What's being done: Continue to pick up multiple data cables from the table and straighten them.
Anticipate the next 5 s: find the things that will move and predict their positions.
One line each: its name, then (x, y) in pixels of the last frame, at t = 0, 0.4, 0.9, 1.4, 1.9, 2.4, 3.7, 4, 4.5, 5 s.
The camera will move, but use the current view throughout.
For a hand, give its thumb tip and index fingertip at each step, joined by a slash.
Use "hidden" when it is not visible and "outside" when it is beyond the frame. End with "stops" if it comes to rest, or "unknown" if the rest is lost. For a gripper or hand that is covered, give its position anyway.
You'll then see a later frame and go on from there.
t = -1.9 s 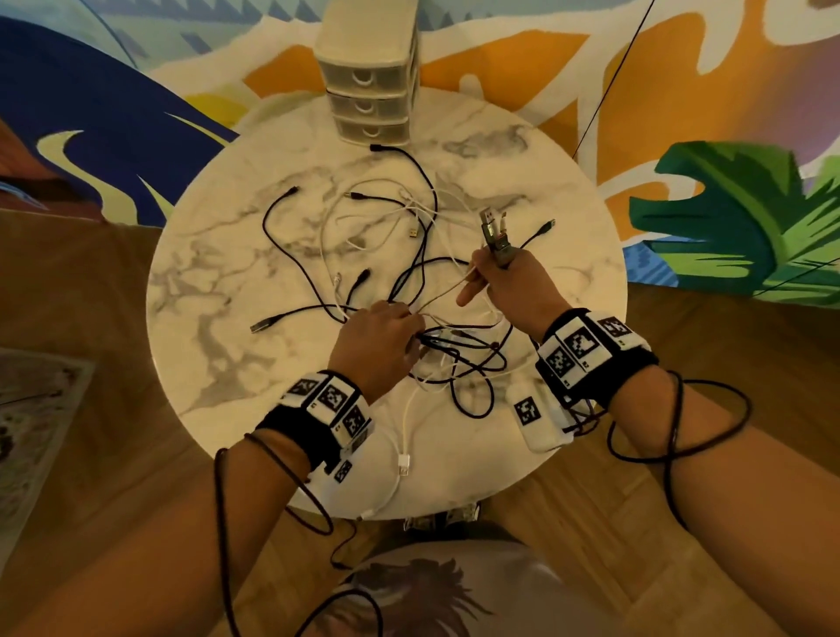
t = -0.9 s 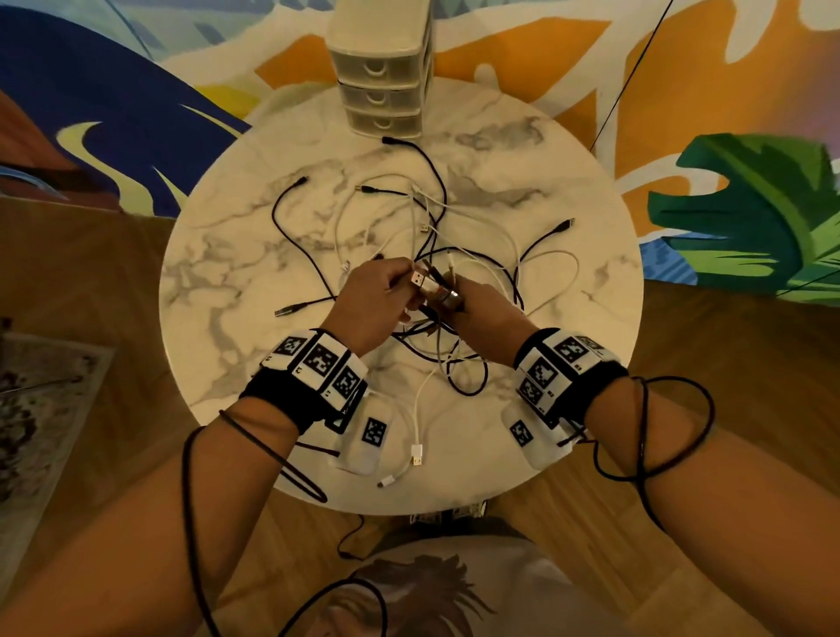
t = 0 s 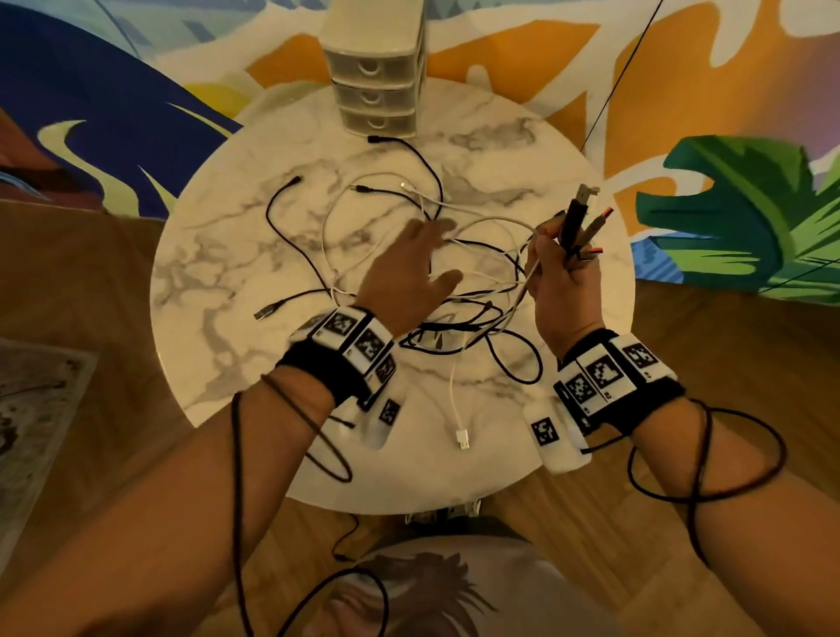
bundle of data cables: (576, 231) (627, 231) (595, 252) (627, 249) (630, 275) (626, 279) (633, 308) (651, 317) (595, 336) (597, 264)
thin white data cable: (499, 221) (488, 213) (498, 207) (496, 211) (486, 241) (543, 228) (561, 285) (586, 262) (517, 287) (553, 269)
left hand: (453, 269)/(449, 236) (386, 226)/(373, 239) (447, 247)/(440, 225) (404, 193)/(409, 234) (371, 226)/(387, 229) (474, 263)/(482, 302) (482, 259)/(500, 282) (488, 336)/(489, 361) (404, 278)/(394, 286) (546, 284)/(544, 281)
right hand: (541, 237)/(537, 235) (588, 224)/(579, 235) (563, 249)/(552, 258) (594, 251)/(584, 257) (597, 275)/(591, 286) (595, 285)/(592, 288) (601, 311)/(596, 316) (615, 318)/(612, 322) (568, 338)/(577, 373) (565, 251)/(549, 290)

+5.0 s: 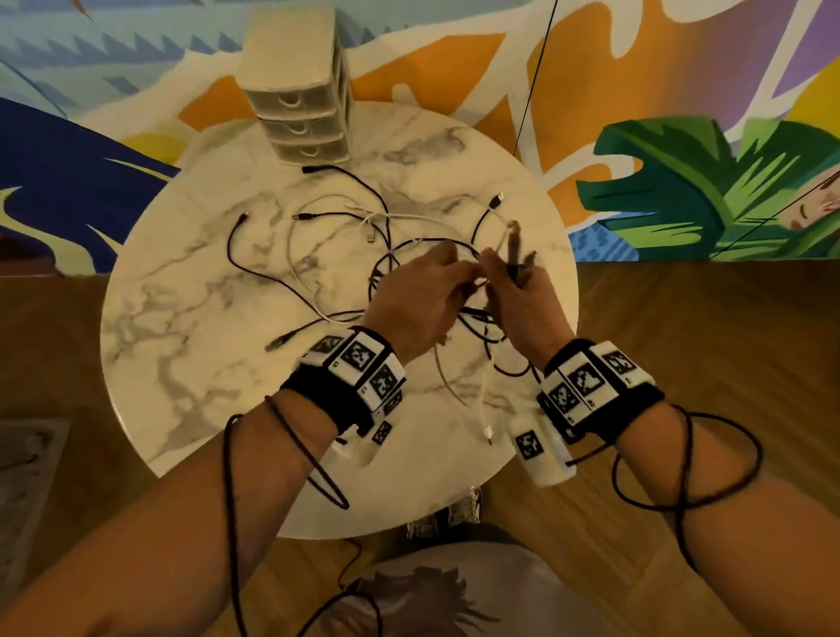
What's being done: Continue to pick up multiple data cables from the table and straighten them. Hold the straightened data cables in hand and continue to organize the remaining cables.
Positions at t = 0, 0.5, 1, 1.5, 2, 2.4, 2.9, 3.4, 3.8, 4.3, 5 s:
bundle of data cables: (516, 259) (497, 197) (470, 267) (454, 339) (492, 341) (456, 217) (532, 107) (460, 308) (493, 282) (514, 184) (652, 200)
thin white data cable: (478, 269) (443, 271) (402, 294) (371, 326) (316, 116) (427, 241) (418, 206) (405, 191) (388, 90) (453, 245) (481, 226)
left hand: (473, 284)/(473, 281) (434, 304)/(423, 311) (404, 291)/(400, 307) (373, 266)/(365, 283) (297, 187)/(295, 214) (425, 246)/(429, 245) (397, 303)/(393, 321) (313, 191)/(326, 216) (288, 125)/(297, 173) (437, 270)/(426, 273) (326, 280)/(329, 301)
right hand: (486, 251)/(477, 290) (460, 192)/(427, 232) (439, 262)/(428, 284) (434, 351)/(456, 371) (478, 347)/(491, 368) (425, 215)/(439, 267) (485, 95)/(436, 124) (445, 320)/(456, 335) (472, 292)/(473, 314) (472, 181)/(436, 217) (618, 178)/(562, 216)

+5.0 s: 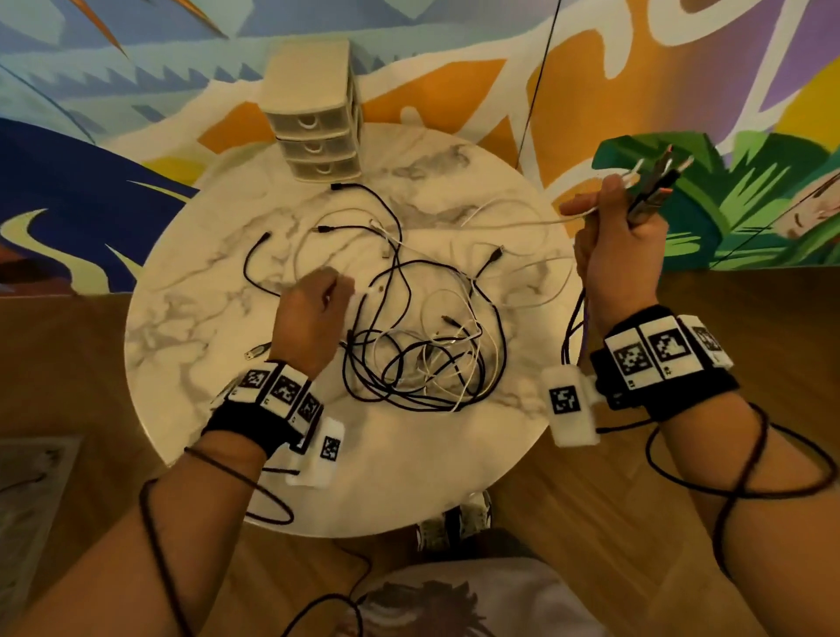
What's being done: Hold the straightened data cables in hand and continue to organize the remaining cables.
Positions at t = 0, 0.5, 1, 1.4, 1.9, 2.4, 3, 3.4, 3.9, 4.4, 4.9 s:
bundle of data cables: (650, 194) outside outside outside outside outside outside outside outside outside outside
thin white data cable: (492, 225) (714, 244) (794, 396) (830, 417) outside outside outside (835, 377) outside outside outside
left hand: (348, 279)/(349, 300) (603, 182)/(586, 227) outside/(827, 155) (675, 338)/(655, 355) outside (817, 455)/(829, 433) (746, 328)/(729, 356) (792, 391)/(779, 407) (747, 346)/(731, 377) (751, 281)/(729, 304) (818, 356)/(778, 382)
right hand: (617, 176)/(567, 212) outside/(833, 290) outside outside outside outside outside outside outside outside outside

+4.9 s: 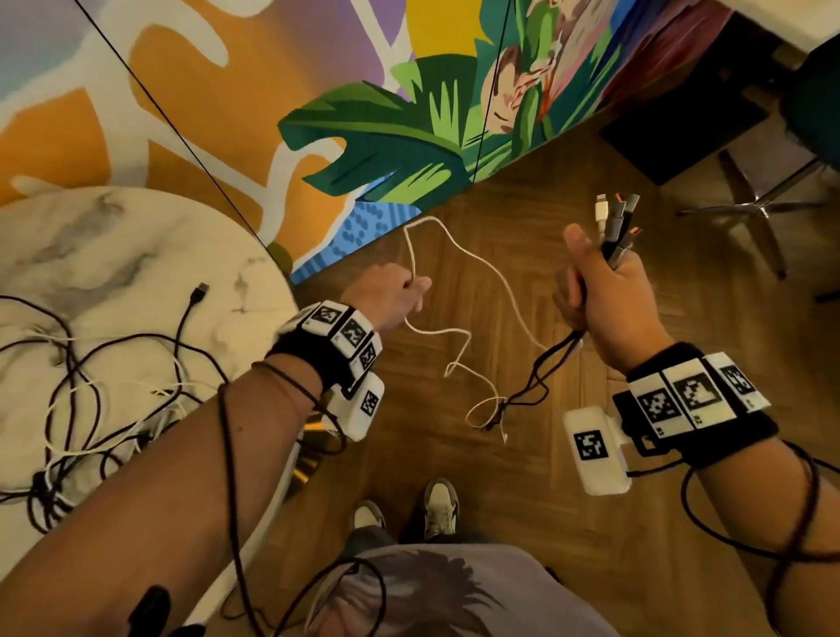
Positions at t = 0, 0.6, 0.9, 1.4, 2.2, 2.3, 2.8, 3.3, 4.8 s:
bundle of data cables: (616, 239) (513, 197) (422, 196) (383, 283) (376, 209) (372, 241) (378, 265) (321, 442) (125, 373)
thin white data cable: (420, 223) (480, 382) (418, 427) (426, 426) (401, 452) (390, 447) (325, 457) (308, 452) hidden
white USB cable: hidden hidden hidden hidden hidden hidden hidden (66, 471) (80, 413)
left hand: (429, 266)/(419, 302) (516, 306)/(524, 278) (451, 212)/(421, 253) (375, 116)/(306, 187) (413, 246)/(367, 269) (403, 280)/(384, 295) (340, 323)/(344, 304) (303, 333)/(323, 324) (95, 441)/(107, 434)
right hand: (573, 223)/(578, 297) (451, 176)/(468, 260) (398, 279)/(392, 298) (494, 366)/(493, 381) (435, 342)/(419, 315) (396, 313)/(377, 277) (323, 265)/(287, 306) (288, 381)/(274, 362) (88, 383)/(77, 427)

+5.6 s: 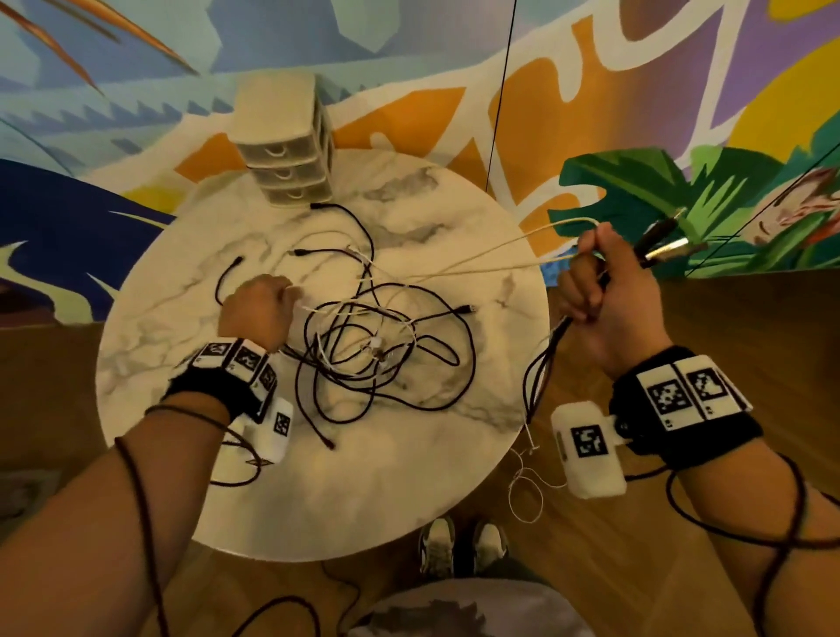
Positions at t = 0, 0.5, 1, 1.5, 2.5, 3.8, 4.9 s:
bundle of data cables: (643, 252) (590, 263) (550, 351) (569, 279) (550, 316) (561, 315) (605, 310)
thin white data cable: (525, 483) (545, 483) (544, 486) (545, 487) (548, 476) (555, 487) (545, 484)
white USB cable: (459, 267) (477, 268) (442, 342) (527, 352) (496, 443) (563, 463) (483, 442)
left hand: (291, 281)/(287, 295) (357, 335)/(380, 320) (457, 258)/(475, 280) (511, 371)/(494, 396) (512, 291)/(521, 297) (598, 322)/(587, 293) (417, 391)/(414, 386)
right hand: (599, 231)/(583, 254) (534, 258)/(532, 294) (510, 345)/(482, 369) (527, 275)/(543, 306) (496, 330)/(498, 351) (503, 341)/(502, 324) (558, 305)/(561, 365)

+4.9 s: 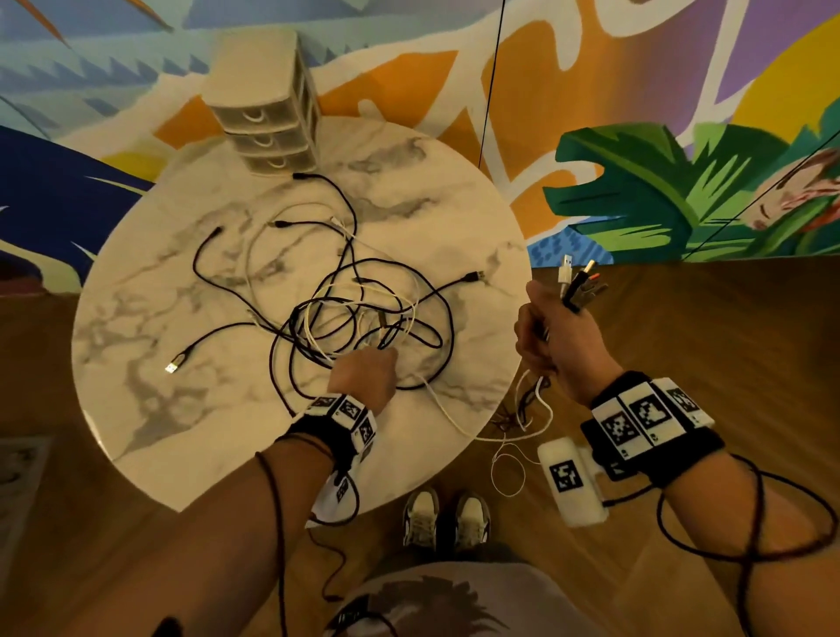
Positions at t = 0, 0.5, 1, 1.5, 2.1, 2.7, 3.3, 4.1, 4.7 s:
bundle of data cables: (576, 289) (547, 280) (528, 263) (558, 248) (594, 238) (547, 266) (558, 284) (484, 314) (655, 296)
thin white data cable: (507, 462) (502, 460) (499, 469) (505, 468) (503, 468) (506, 466) (508, 464) (483, 463) (511, 473)
white USB cable: (453, 420) (453, 341) (461, 284) (426, 255) (428, 232) (427, 285) (460, 302) (418, 334) (536, 315)
left hand: (392, 367)/(389, 363) (400, 369)/(393, 379) (408, 245)/(395, 257) (322, 265)/(335, 270) (306, 238)/(314, 246) (351, 279)/(352, 287) (303, 273)/(301, 276) (284, 269)/(294, 283) (451, 426)/(430, 431)
right hand: (531, 283)/(528, 344) (503, 282)/(514, 315) (482, 243)/(452, 245) (499, 239)/(514, 280) (552, 231)/(529, 241) (503, 246)/(496, 294) (520, 276)/(529, 319) (453, 314)/(463, 352) (614, 293)/(616, 327)

